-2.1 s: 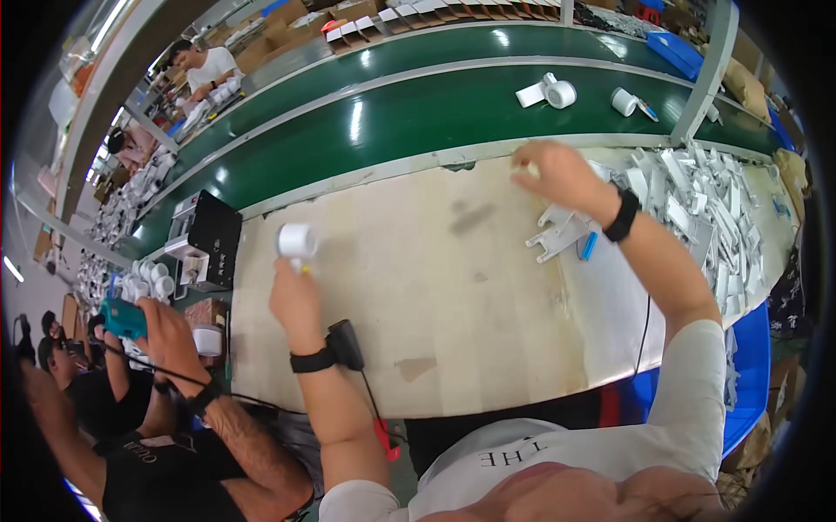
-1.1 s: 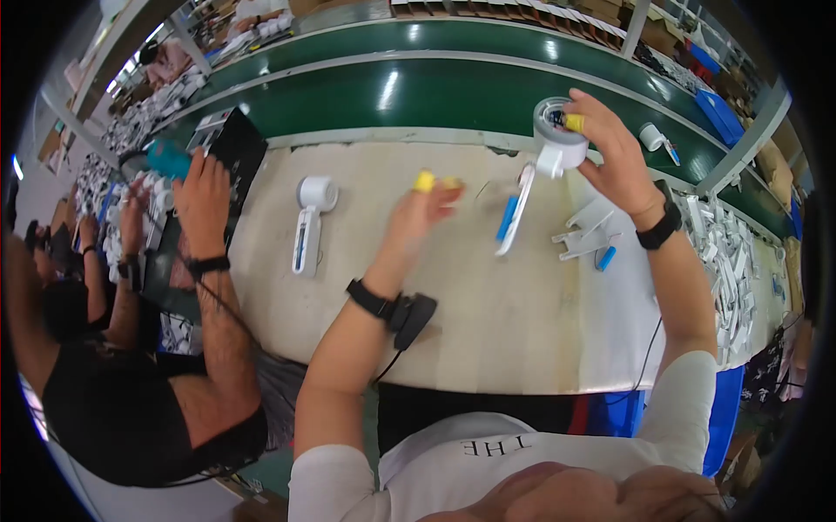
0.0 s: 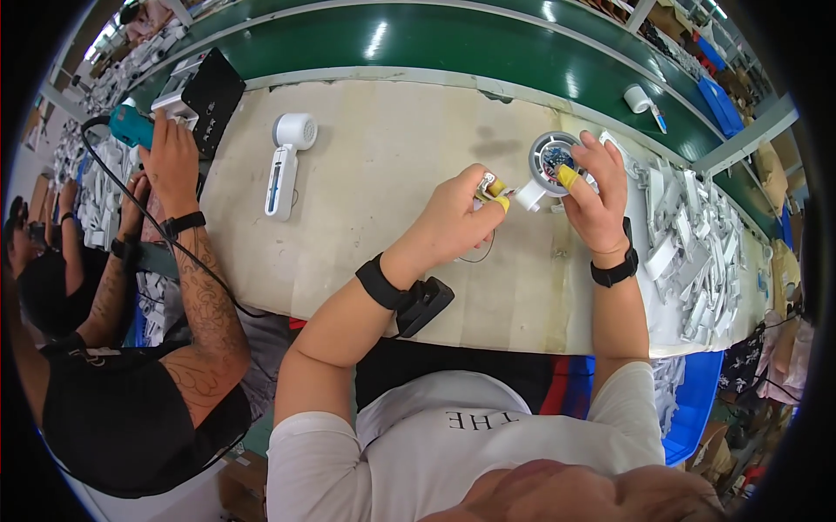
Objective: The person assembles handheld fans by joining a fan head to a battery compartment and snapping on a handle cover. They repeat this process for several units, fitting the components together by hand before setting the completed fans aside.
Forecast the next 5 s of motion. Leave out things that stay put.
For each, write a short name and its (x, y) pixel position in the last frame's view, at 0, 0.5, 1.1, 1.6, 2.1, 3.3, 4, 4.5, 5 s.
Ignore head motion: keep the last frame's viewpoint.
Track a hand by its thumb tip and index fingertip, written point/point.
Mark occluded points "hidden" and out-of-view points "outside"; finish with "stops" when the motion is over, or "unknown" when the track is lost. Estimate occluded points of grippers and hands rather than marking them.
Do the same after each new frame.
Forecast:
white handheld fan: (541, 177) (533, 189) (542, 223) (548, 209) (486, 153) (392, 132) (348, 136) (320, 140) (320, 140)
white handheld fan: (641, 102) (641, 102) (641, 102) (641, 102) (641, 102) (641, 102) (585, 72) (569, 67) (532, 157)
white plastic handle cover: (589, 168) (589, 168) (589, 168) (589, 168) (587, 153) (466, 187) (358, 176) (307, 173) (307, 173)
left hand: (501, 208)/(498, 198) (492, 216)/(478, 200) (497, 250)/(491, 231) (511, 225)/(511, 226) (485, 170)/(495, 164) (422, 149)/(434, 122) (334, 160)/(321, 146) (439, 163)/(430, 138) (489, 142)/(505, 152)
right hand: (565, 178)/(566, 176) (550, 206)/(550, 149) (539, 228)/(529, 188) (550, 200)/(537, 163) (592, 181)/(582, 146) (480, 217)/(489, 216) (591, 92)/(596, 66) (574, 76)/(575, 60) (501, 188)/(517, 126)

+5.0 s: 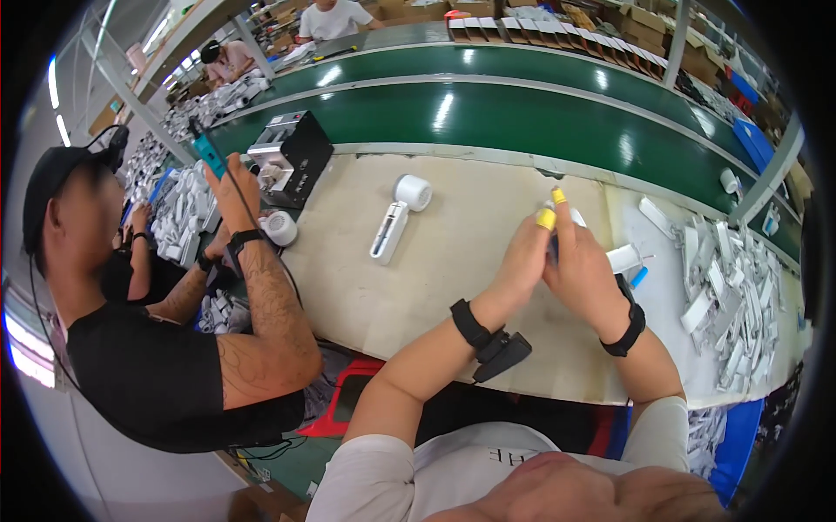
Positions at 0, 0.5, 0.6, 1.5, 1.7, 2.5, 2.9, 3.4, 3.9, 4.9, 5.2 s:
white handheld fan: (564, 224) (561, 264) (556, 257) (578, 251) (585, 254) (567, 240) (537, 216) (515, 213) (503, 226) (433, 179) (376, 204)
white plastic handle cover: (622, 258) (622, 258) (622, 258) (622, 258) (622, 258) (622, 258) (600, 254) (568, 244) (546, 241) (433, 229) (407, 230)
left hand: (536, 215)/(551, 223) (521, 223)/(545, 228) (519, 225)/(537, 225) (553, 273)/(544, 266) (561, 287)/(552, 274) (559, 261)/(564, 268) (537, 229)/(550, 228) (528, 228)/(533, 209) (523, 235)/(517, 211) (434, 202)/(423, 186) (369, 228)/(353, 205)
right hand: (547, 254)/(558, 199) (561, 297)/(561, 219) (564, 285)/(568, 219) (588, 261)/(592, 222) (609, 252)/(598, 200) (599, 236)/(586, 212) (610, 271)/(597, 246) (566, 270)/(575, 216) (539, 260)/(547, 210) (557, 274)/(560, 259) (616, 160)/(613, 161)

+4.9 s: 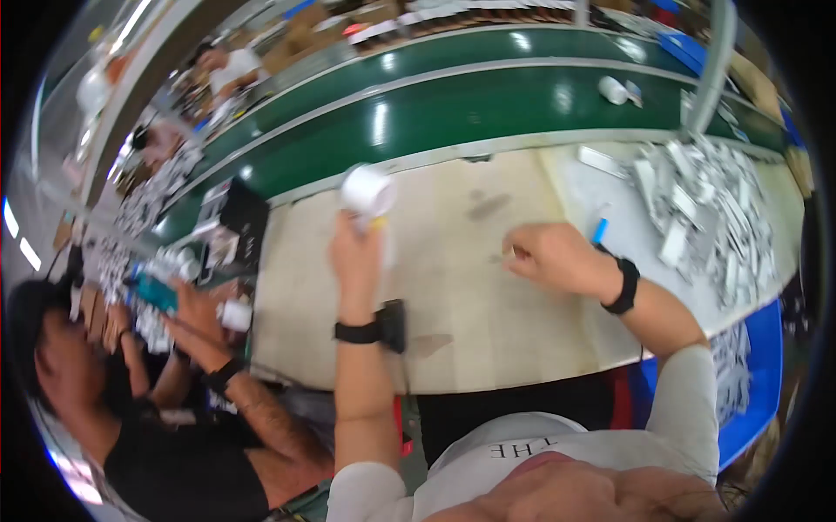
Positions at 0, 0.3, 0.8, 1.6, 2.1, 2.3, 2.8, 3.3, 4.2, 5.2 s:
white handheld fan: (367, 202) (327, 239) stops
white handheld fan: (618, 91) (618, 91) (604, 86) (458, 164) (496, 214) (484, 225) (469, 259) (459, 258) (457, 227) (415, 247)
white plastic handle cover: (380, 251) (356, 259) (323, 271) stops
white plastic handle cover: (602, 162) (602, 162) (602, 162) (602, 162) (602, 162) (602, 162) (602, 162) (602, 162) (593, 156) (510, 235)
left hand: (374, 224)/(360, 211) (328, 264)/(306, 247) (386, 254)/(387, 220) (478, 213)/(432, 172) (490, 226)/(497, 216) (480, 227)/(496, 225) (496, 246)/(502, 248) (510, 270)/(499, 258) (487, 236)/(499, 224) (466, 227)/(473, 204)
right hand: (515, 259)/(515, 243) (550, 120)/(549, 122) (607, 99)/(602, 77) (528, 118)/(503, 127) (546, 217)/(540, 171) (544, 237)/(539, 170) (542, 227)/(544, 186) (538, 240)/(513, 192) (600, 168)/(589, 138) (515, 240)/(505, 208)

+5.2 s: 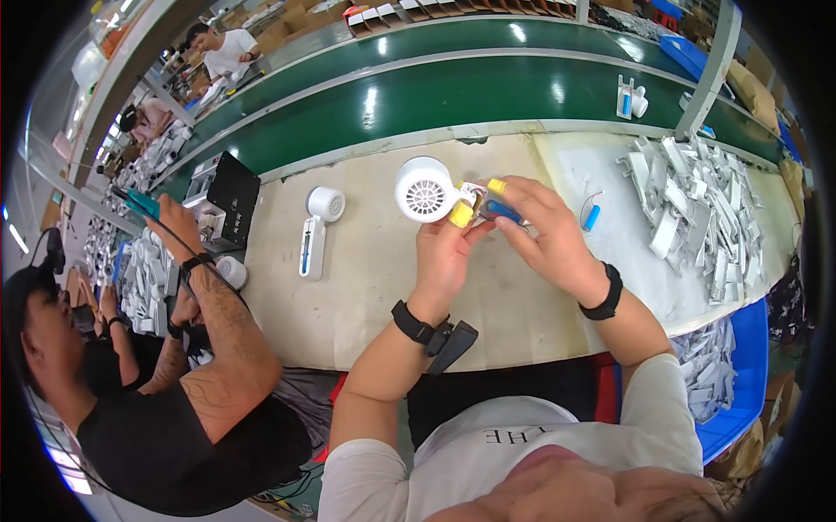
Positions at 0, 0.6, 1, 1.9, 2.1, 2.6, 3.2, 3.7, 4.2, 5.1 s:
white handheld fan: (440, 196) (493, 205) (517, 217) (535, 215) (530, 211) (517, 200) (532, 209) (531, 214) (525, 224) (465, 193)
white plastic handle cover: (507, 213) hidden hidden hidden hidden hidden hidden hidden hidden (529, 214)
left hand: (462, 204)/(469, 184) (493, 222)/(503, 210) (502, 243)/(507, 220) (510, 246)/(521, 241) (507, 243)/(515, 236) (502, 237)/(501, 227) (498, 232)/(500, 231) (502, 243)/(503, 237) (516, 265)/(510, 246) (474, 209)/(481, 194)
right hand: (510, 219)/(501, 187) (521, 214)/(527, 161) (529, 231)/(521, 181) (567, 226)/(526, 170) (560, 219)/(523, 174) (541, 198)/(518, 176) (553, 225)/(532, 168) (551, 239)/(533, 165) (537, 233)/(526, 182) (540, 224)/(527, 189)

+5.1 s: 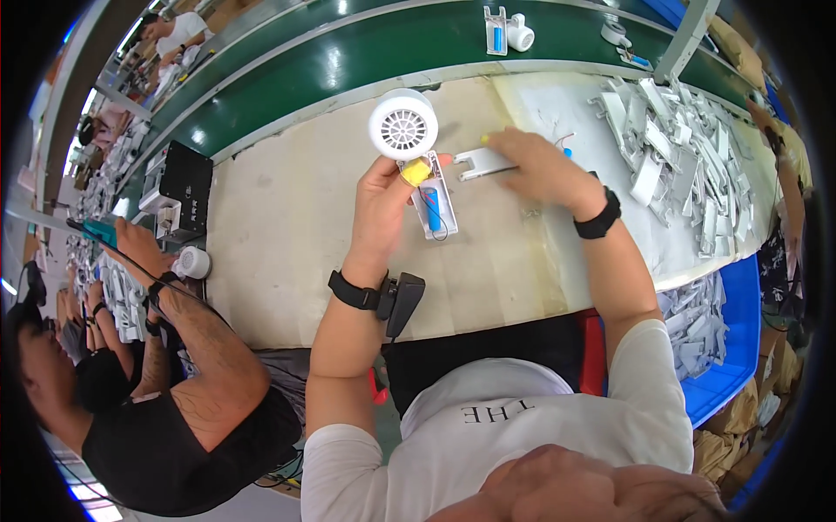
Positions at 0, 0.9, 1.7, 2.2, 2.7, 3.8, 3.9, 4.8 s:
white handheld fan: (410, 146) (385, 163) (319, 150) (268, 194) stops
white handheld fan: (511, 33) (511, 33) (511, 33) (457, 47) (440, 137) (483, 162) (483, 162) (463, 161)
white plastic handle cover: (486, 162) (445, 167) (347, 195) (264, 228) stops
left hand: (421, 162)/(428, 146) (415, 162)/(407, 139) (339, 167)/(331, 153) (305, 188)/(279, 170) (434, 133)/(426, 126) (457, 190)/(453, 180) (457, 190)/(453, 180) (457, 194)/(442, 180)
right hand: (503, 172)/(486, 135) (458, 190)/(449, 141) (442, 187)/(446, 167) (467, 38)/(462, 32) (462, 125)/(443, 92) (511, 145)/(518, 129) (511, 145)/(520, 130) (513, 172)/(498, 105)

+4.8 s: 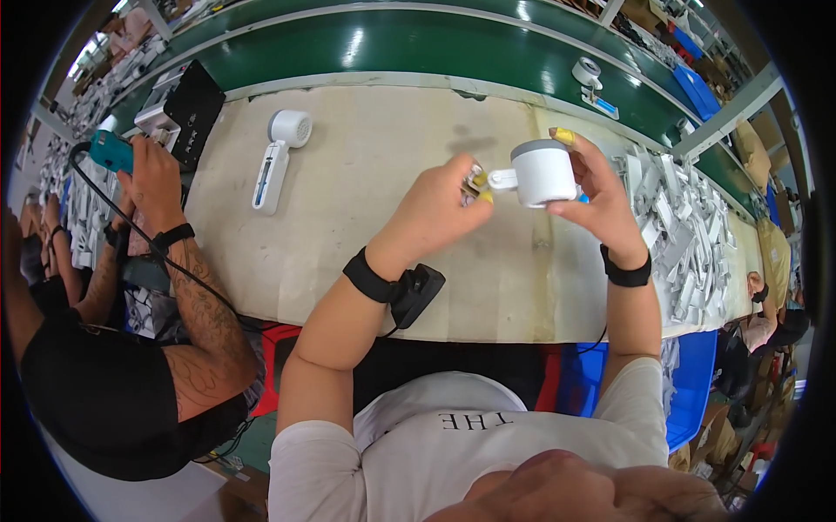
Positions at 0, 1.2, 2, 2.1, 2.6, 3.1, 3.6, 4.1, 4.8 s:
white handheld fan: (526, 176) (471, 143) (389, 113) (379, 116) (424, 130) (402, 133) (404, 112) (324, 145) (310, 155)
white handheld fan: (590, 81) (590, 81) (590, 81) (590, 81) (590, 81) (590, 81) (590, 81) (530, 65) (502, 69)
white plastic handle cover: hidden (661, 201) (518, 216) (510, 209) (475, 157) (461, 166) (444, 168) (375, 176) (293, 191)
left hand: (491, 205)/(476, 187) (461, 173)/(471, 156) (410, 122)/(417, 102) (400, 122)/(409, 102) (437, 141)/(445, 121) (428, 147)/(431, 120) (427, 141)/(432, 126) (312, 173)/(300, 147) (440, 138)/(458, 142)
right hand: (550, 201)/(557, 137) (649, 216)/(658, 181) (530, 227)/(522, 195) (529, 223)/(521, 188) (494, 185)/(492, 133) (479, 183)/(478, 156) (452, 200)/(470, 193) (533, 93)/(540, 79) (517, 83)/(519, 66)

